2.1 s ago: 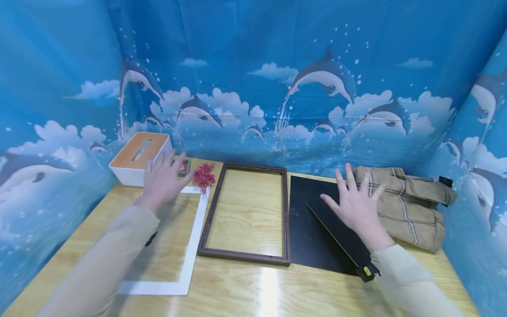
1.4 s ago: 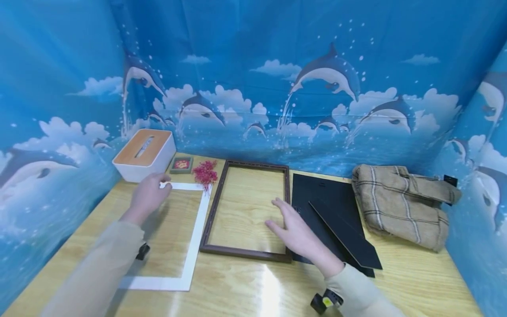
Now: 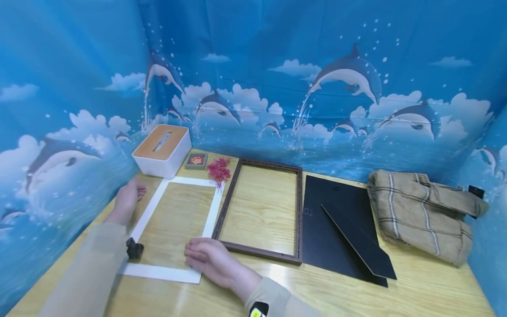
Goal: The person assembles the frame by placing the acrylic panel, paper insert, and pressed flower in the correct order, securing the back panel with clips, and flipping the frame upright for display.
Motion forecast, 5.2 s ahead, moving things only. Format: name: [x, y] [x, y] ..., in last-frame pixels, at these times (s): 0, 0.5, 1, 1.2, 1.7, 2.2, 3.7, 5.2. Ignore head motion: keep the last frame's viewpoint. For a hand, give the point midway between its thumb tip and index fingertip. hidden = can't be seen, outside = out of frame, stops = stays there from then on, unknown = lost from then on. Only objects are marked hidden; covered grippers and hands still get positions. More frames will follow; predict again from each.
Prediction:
clear acrylic panel: [158, 232] [158, 232] [155, 233] [154, 233] [155, 230] [169, 218] [250, 201] [262, 204]
left hand: [137, 181] [134, 184] [137, 183] [137, 183] [144, 185] [150, 190] [207, 208] [226, 209]
right hand: [190, 247] [189, 245] [184, 241] [181, 236] [189, 232] [205, 222] [287, 202] [299, 203]

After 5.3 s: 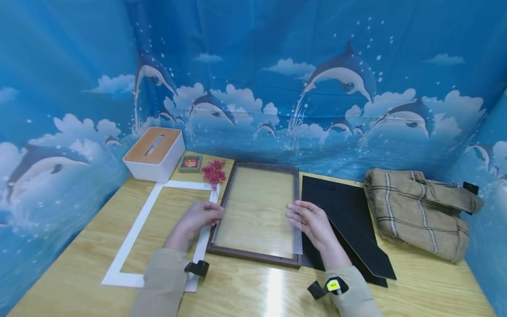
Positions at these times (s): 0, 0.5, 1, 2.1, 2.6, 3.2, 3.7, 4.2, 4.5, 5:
left hand: [222, 213] [221, 213] [221, 212] [218, 212] [218, 213] [220, 212] [218, 210] [171, 200] [147, 197] [142, 204]
right hand: [296, 204] [295, 204] [299, 204] [297, 206] [294, 209] [297, 218] stops

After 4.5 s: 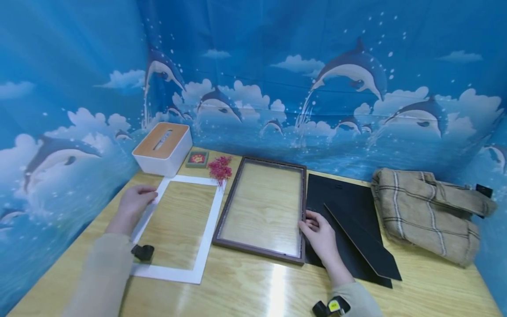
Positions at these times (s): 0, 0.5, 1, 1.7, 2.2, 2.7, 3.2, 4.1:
white paper mat insert: [172, 225] [172, 225] [174, 225] [172, 229] [172, 226] [170, 225] [164, 213] [173, 175]
left hand: [155, 191] [150, 198] [152, 205] [152, 206] [148, 204] [146, 194] [141, 177] [131, 146]

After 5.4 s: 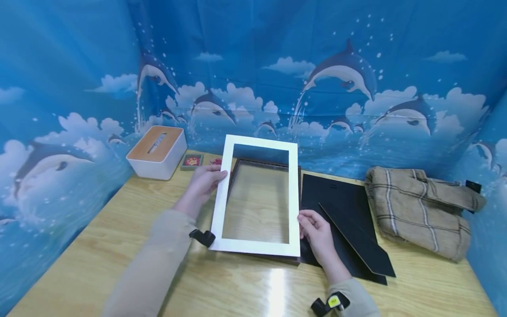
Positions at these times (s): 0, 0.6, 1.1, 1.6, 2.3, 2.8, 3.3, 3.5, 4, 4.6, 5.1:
white paper mat insert: [257, 195] [270, 191] [270, 197] [265, 202] [260, 205] stops
left hand: [225, 169] [231, 181] [226, 196] [218, 200] [220, 205] stops
right hand: [298, 215] [306, 213] [307, 212] [301, 215] [295, 218] [295, 219] [293, 222] [293, 223] [292, 224] [292, 223] [267, 207]

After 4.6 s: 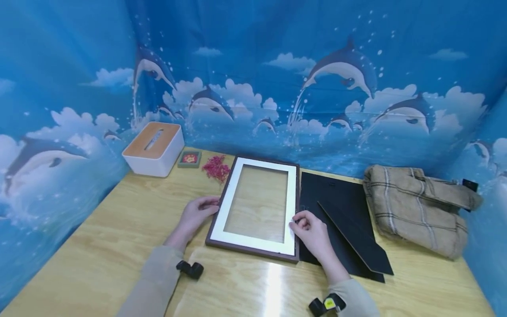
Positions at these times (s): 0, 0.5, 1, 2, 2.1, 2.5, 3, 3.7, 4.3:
pink pressed flower bunch: [215, 168] [215, 168] [215, 168] [215, 169] [215, 169] [214, 169] [214, 168] [225, 162] [256, 174]
right hand: [291, 222] [266, 206] [223, 177] [221, 179] [221, 180] [223, 179] [227, 177] [241, 174] [272, 188]

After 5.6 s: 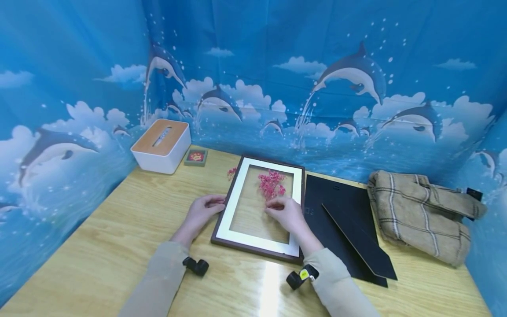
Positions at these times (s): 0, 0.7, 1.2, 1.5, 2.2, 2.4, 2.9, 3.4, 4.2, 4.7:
small pink flower sprig: [231, 173] [231, 173] [231, 173] [231, 173] [232, 173] [232, 173] [232, 172] [236, 167] [262, 186] [263, 187]
left hand: [224, 201] [223, 202] [221, 197] [222, 183] [228, 180] [227, 181] [224, 183] [232, 178] [265, 200] [258, 193]
right hand: [265, 208] [290, 216] [297, 223] stops

